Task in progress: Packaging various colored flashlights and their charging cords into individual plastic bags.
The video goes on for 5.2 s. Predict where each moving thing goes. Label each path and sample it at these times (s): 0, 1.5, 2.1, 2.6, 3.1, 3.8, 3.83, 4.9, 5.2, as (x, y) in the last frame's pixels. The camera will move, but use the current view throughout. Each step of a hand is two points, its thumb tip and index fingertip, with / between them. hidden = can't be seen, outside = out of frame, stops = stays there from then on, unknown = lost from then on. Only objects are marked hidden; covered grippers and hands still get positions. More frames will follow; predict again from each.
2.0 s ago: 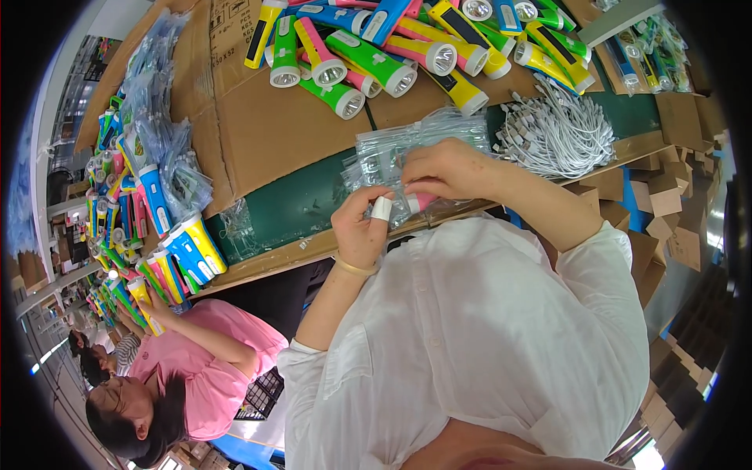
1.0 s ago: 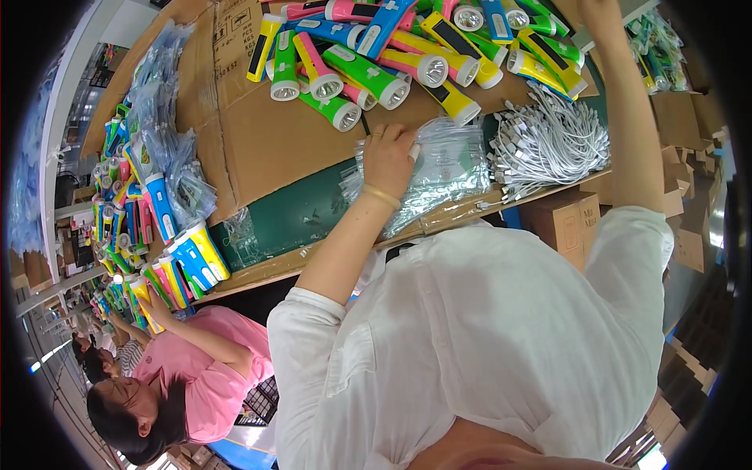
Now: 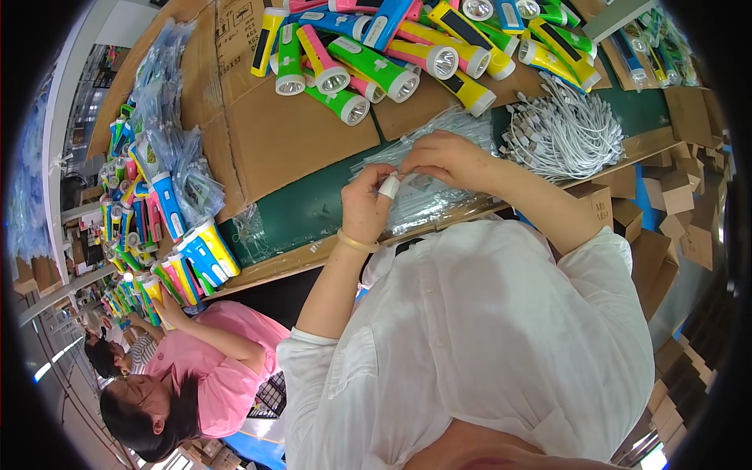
pink and yellow flashlight: (421, 55) (460, 146) (423, 176) (438, 185) (445, 182) (446, 182) (446, 182) (428, 195) (423, 198)
clear plastic bag: (432, 182) (450, 191) (442, 198) (441, 188) (447, 176) (446, 176) (446, 176) (432, 188) (430, 189)
white charging cord: hidden hidden hidden hidden hidden (483, 122) (481, 128) (405, 187) (409, 185)
left hand: (395, 180)/(391, 171) (413, 205)/(419, 197) (411, 205)/(414, 198) (409, 198)/(409, 189) (405, 197)/(401, 189) (405, 199)/(401, 192) (406, 200)/(402, 193) (388, 203)/(389, 193) (384, 201)/(383, 191)
right hand: (420, 176)/(407, 170) (489, 155)/(459, 107) (434, 189)/(423, 159) (459, 173)/(453, 163) (587, 124)/(587, 122) (530, 104)/(536, 118) (515, 114)/(523, 127) (409, 196)/(399, 176) (399, 200)/(395, 182)

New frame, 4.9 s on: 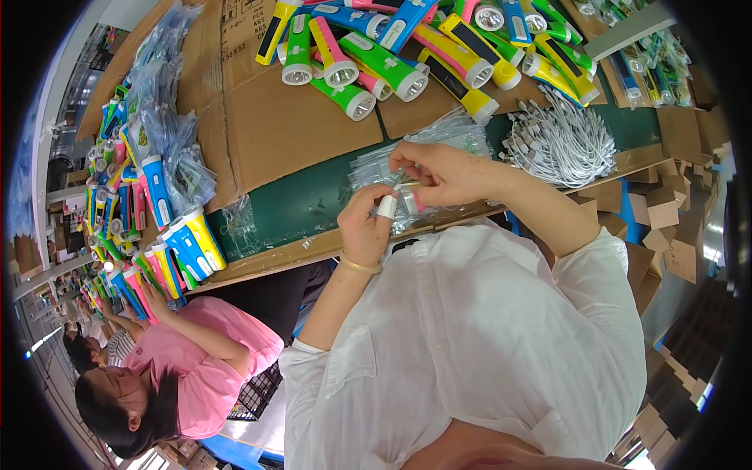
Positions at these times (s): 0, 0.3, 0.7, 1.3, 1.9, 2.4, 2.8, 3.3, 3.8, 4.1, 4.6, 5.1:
pink and yellow flashlight: (430, 194) (426, 196) (430, 193) (439, 194) (438, 194) (446, 186) (438, 193) (452, 137) hidden hidden hidden hidden
clear plastic bag: (432, 188) (430, 189) (432, 186) (430, 187) (431, 186) (438, 180) (432, 184) (444, 119) hidden hidden hidden hidden
clear plastic bag: hidden hidden hidden hidden hidden hidden hidden hidden (444, 165) (444, 170) (433, 173) (437, 189)
white charging cord: (408, 184) (411, 183) (415, 182) (421, 180) (424, 181) (429, 177) (422, 180) (450, 105) hidden hidden hidden hidden
left hand: (387, 200)/(389, 190) (384, 198)/(383, 187) (387, 200)/(387, 190) (376, 205)/(376, 202) (374, 202)/(372, 198) (378, 208)/(374, 206) (375, 207)/(373, 204) (369, 179)/(377, 176) (409, 153)/(410, 142) (418, 163)/(421, 152) (391, 177)/(388, 168) (399, 185)/(395, 177)
right hand: (411, 194)/(402, 174) (401, 197)/(397, 180) (402, 203)/(398, 190) (462, 182)/(457, 171) (463, 186)/(458, 173) (477, 162)/(474, 153) (460, 181)/(460, 173) (499, 117)/(495, 110) outside (444, 159)/(439, 145) (454, 152)/(453, 147) (423, 184)/(412, 174)

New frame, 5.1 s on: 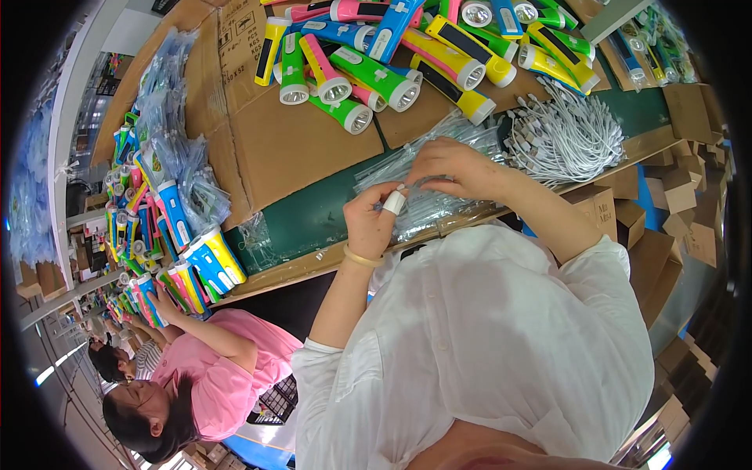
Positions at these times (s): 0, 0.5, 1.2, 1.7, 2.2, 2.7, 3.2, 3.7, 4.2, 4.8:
pink and yellow flashlight: (444, 56) (444, 56) (470, 59) (448, 178) (439, 201) (455, 186) (457, 183) (454, 186) (448, 190) (449, 193)
clear plastic bag: (442, 194) (450, 195) (467, 181) (462, 198) (447, 201) (455, 182) (456, 182) (451, 184) (447, 185) (442, 188)
white charging cord: hidden hidden hidden hidden hidden hidden (483, 152) (473, 175) (439, 176) (436, 180)
left hand: (403, 194)/(399, 186) (408, 198)/(413, 186) (430, 217)/(442, 212) (431, 212)/(437, 206) (428, 205)/(428, 197) (416, 203)/(412, 195) (417, 201)/(409, 193) (409, 203)/(403, 189) (400, 202)/(395, 195) (393, 205)/(391, 200)
right hand: (426, 191)/(414, 183) (429, 197)/(431, 185) (484, 82)/(488, 43) (464, 196)/(442, 160) (462, 200)/(455, 187) (579, 132)/(581, 131) (518, 140)/(528, 151) (503, 183)/(516, 181) (461, 176)/(463, 171) (459, 181)/(460, 173)

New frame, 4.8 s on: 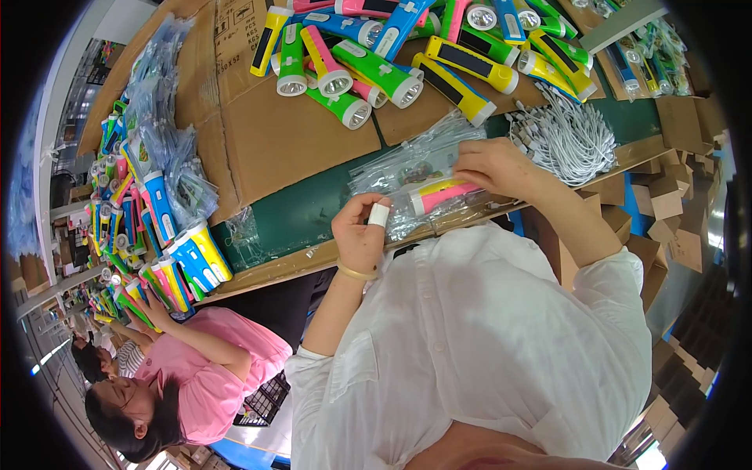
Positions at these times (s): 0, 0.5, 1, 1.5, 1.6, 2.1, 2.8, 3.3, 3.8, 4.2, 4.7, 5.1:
pink and yellow flashlight: (445, 192) (485, 35) hidden hidden hidden hidden hidden hidden hidden hidden hidden hidden
yellow and blue flashlight: (454, 88) (454, 88) (454, 88) (454, 88) (454, 88) (454, 88) (468, 90) (450, 164) (440, 189) (451, 185) stops
clear plastic bag: (437, 187) (491, 27) hidden hidden hidden hidden hidden hidden hidden hidden hidden hidden
clear plastic bag: hidden (445, 169) (445, 169) (437, 180) (437, 181) (441, 190) (462, 182) (458, 198) (446, 194) (450, 184) stops
left hand: (388, 203)/(386, 197) (398, 176)/(395, 165) (419, 161)/(422, 152) (396, 178)/(397, 167) (395, 180)/(395, 169) (395, 194)/(405, 181) (425, 211)/(440, 204) (425, 203)/(432, 195) (418, 210)/(422, 204) (408, 200)/(408, 191) stops
right hand: (456, 181)/(457, 173) (526, 16)/(522, 18) (482, 94)/(474, 80) (453, 159)/(451, 153) (440, 166)/(432, 157) (429, 180)/(422, 176) (488, 110)/(495, 73) (463, 186)/(448, 149) (465, 190)/(457, 177) (539, 130)/(538, 118) (626, 113)/(624, 112) (520, 149)/(529, 149)

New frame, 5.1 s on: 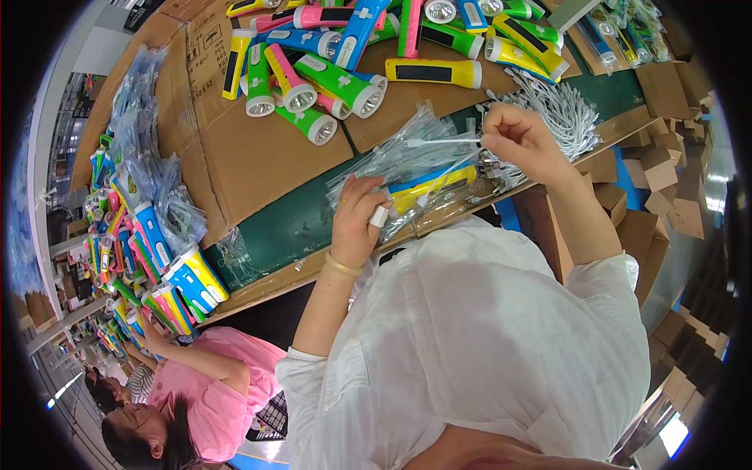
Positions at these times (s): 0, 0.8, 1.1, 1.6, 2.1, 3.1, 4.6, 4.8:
yellow and blue flashlight: (429, 186) (428, 184) (422, 186) (415, 205) (422, 203) hidden hidden hidden
clear plastic bag: (429, 184) (426, 183) (422, 184) (414, 199) (415, 195) hidden hidden hidden
clear plastic bag: hidden hidden hidden hidden hidden (421, 167) (425, 188) (436, 184)
white charging cord: (452, 141) (435, 161) (421, 172) hidden hidden hidden hidden hidden
left hand: (388, 206)/(384, 199) (389, 209)/(384, 200) (370, 205)/(363, 197) (373, 210)/(372, 203) (378, 193)/(369, 180) (391, 184)/(388, 175) (375, 213)/(382, 204) (391, 226)/(402, 218)
right hand: (486, 141)/(497, 140) (464, 160)/(478, 159) (448, 173)/(460, 166) (384, 213)/(385, 195) (443, 182)/(446, 173) (457, 52)/(449, 37) (460, 158)/(456, 152) (459, 77)/(455, 58)

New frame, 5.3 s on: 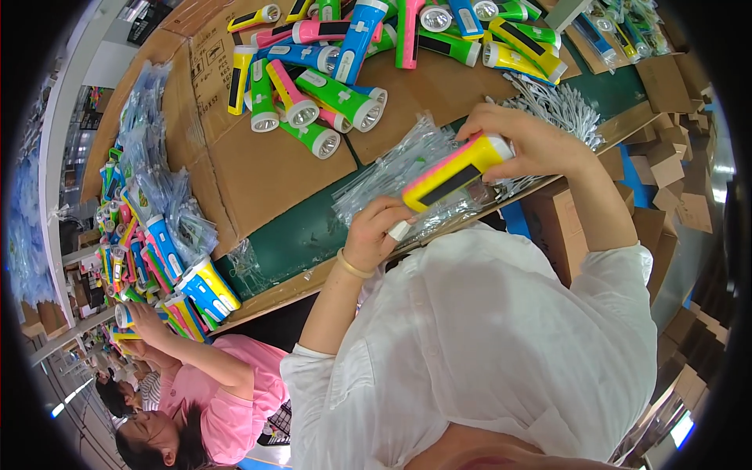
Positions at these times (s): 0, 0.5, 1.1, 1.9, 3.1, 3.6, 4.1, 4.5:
yellow and pink flashlight: (457, 172) (412, 187) (435, 191) (436, 192) (434, 201) (475, 138) hidden hidden
clear plastic bag: (442, 207) (432, 211) (433, 188) (435, 187) (429, 194) (469, 121) hidden hidden
left hand: (407, 225)/(411, 218) (408, 223)/(412, 217) (397, 212)/(394, 204) (398, 212)/(395, 203) (371, 225)/(370, 220) (383, 194)/(380, 186) (403, 170)/(405, 157) (406, 178)/(407, 167)
right hand: (491, 177)/(461, 135) (430, 200)/(414, 175) (494, 144)/(493, 133) (537, 108)/(541, 123) (453, 183)/(457, 174) (523, 127)/(518, 127) unknown

